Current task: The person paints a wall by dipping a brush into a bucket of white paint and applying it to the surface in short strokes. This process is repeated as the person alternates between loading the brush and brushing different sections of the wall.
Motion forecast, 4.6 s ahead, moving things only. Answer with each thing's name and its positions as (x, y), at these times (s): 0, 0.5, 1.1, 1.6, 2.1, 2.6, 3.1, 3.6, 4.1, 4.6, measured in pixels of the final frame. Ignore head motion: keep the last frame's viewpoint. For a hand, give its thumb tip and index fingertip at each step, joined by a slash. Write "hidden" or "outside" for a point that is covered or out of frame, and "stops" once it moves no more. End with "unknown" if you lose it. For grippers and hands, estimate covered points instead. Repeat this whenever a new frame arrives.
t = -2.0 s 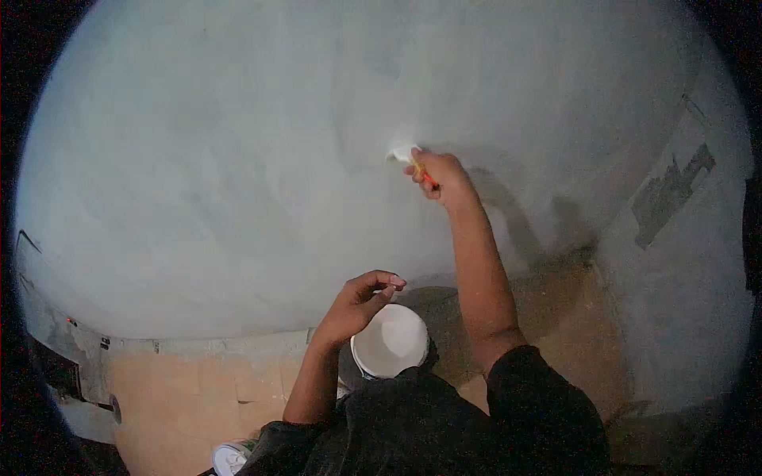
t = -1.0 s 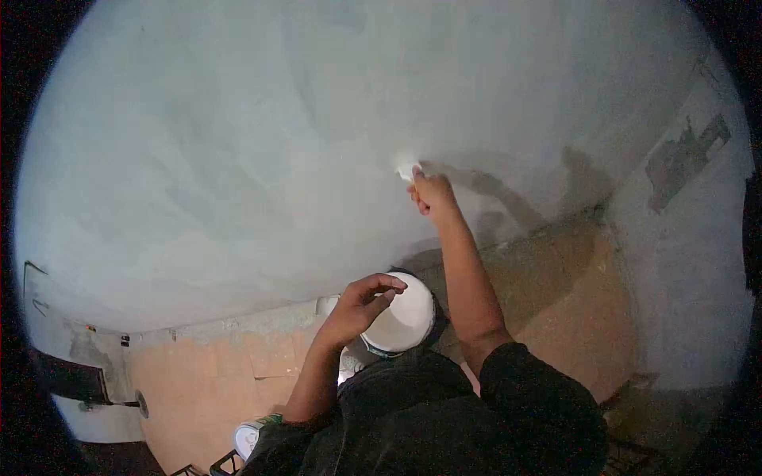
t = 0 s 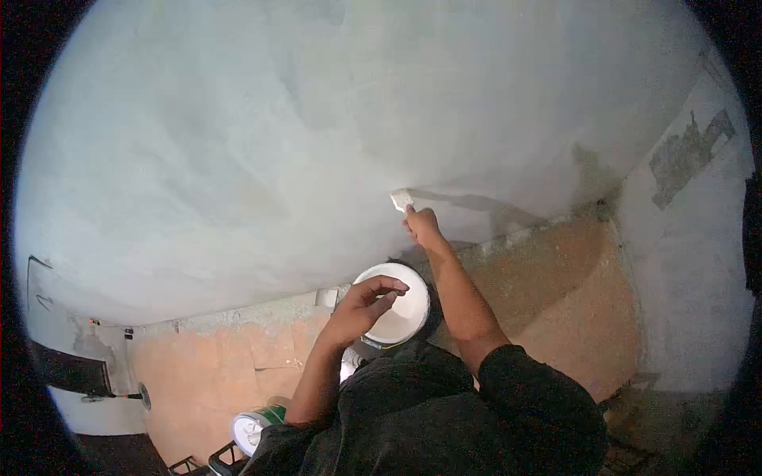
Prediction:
paintbrush with yellow handle: (405, 206) (405, 120) (401, 198) (396, 84) (385, 178) (384, 101) (373, 28) (402, 138) (395, 5) (382, 98)
right hand: (407, 202)/(405, 221) (411, 120)/(407, 153) (401, 201)/(403, 221) (406, 86)/(403, 118) (389, 179)/(390, 207) (394, 90)/(389, 110) (390, 30)/(383, 65) (414, 139)/(414, 161) (422, 8)/(418, 24) (405, 146)/(398, 111)

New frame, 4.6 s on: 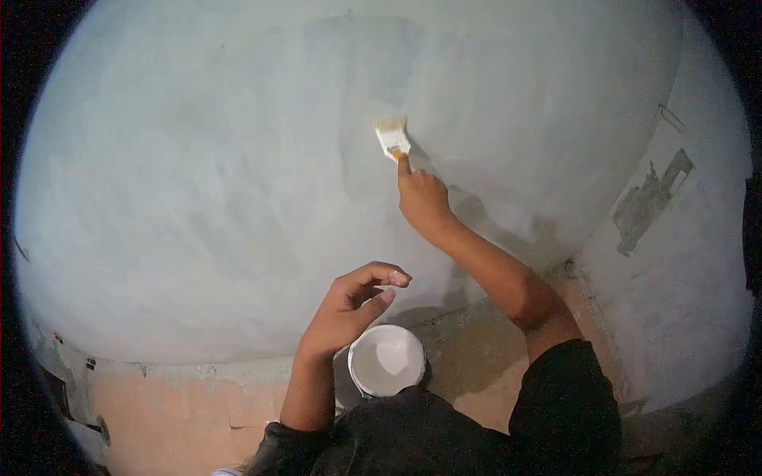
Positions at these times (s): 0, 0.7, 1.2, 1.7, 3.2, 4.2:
paintbrush with yellow handle: (395, 145) (400, 334) (395, 340) (395, 341) (409, 349) (415, 344)
left hand: (391, 298)/(403, 282) (352, 328)/(357, 323) (361, 346)/(365, 344) (365, 350)/(370, 349) (388, 351)/(395, 349) (394, 349)/(399, 343)
right hand: (411, 187)/(407, 157) (407, 345)/(411, 347) (396, 339)/(402, 338) (392, 341)/(398, 342) (425, 365)/(424, 356) (431, 353)/(431, 355)

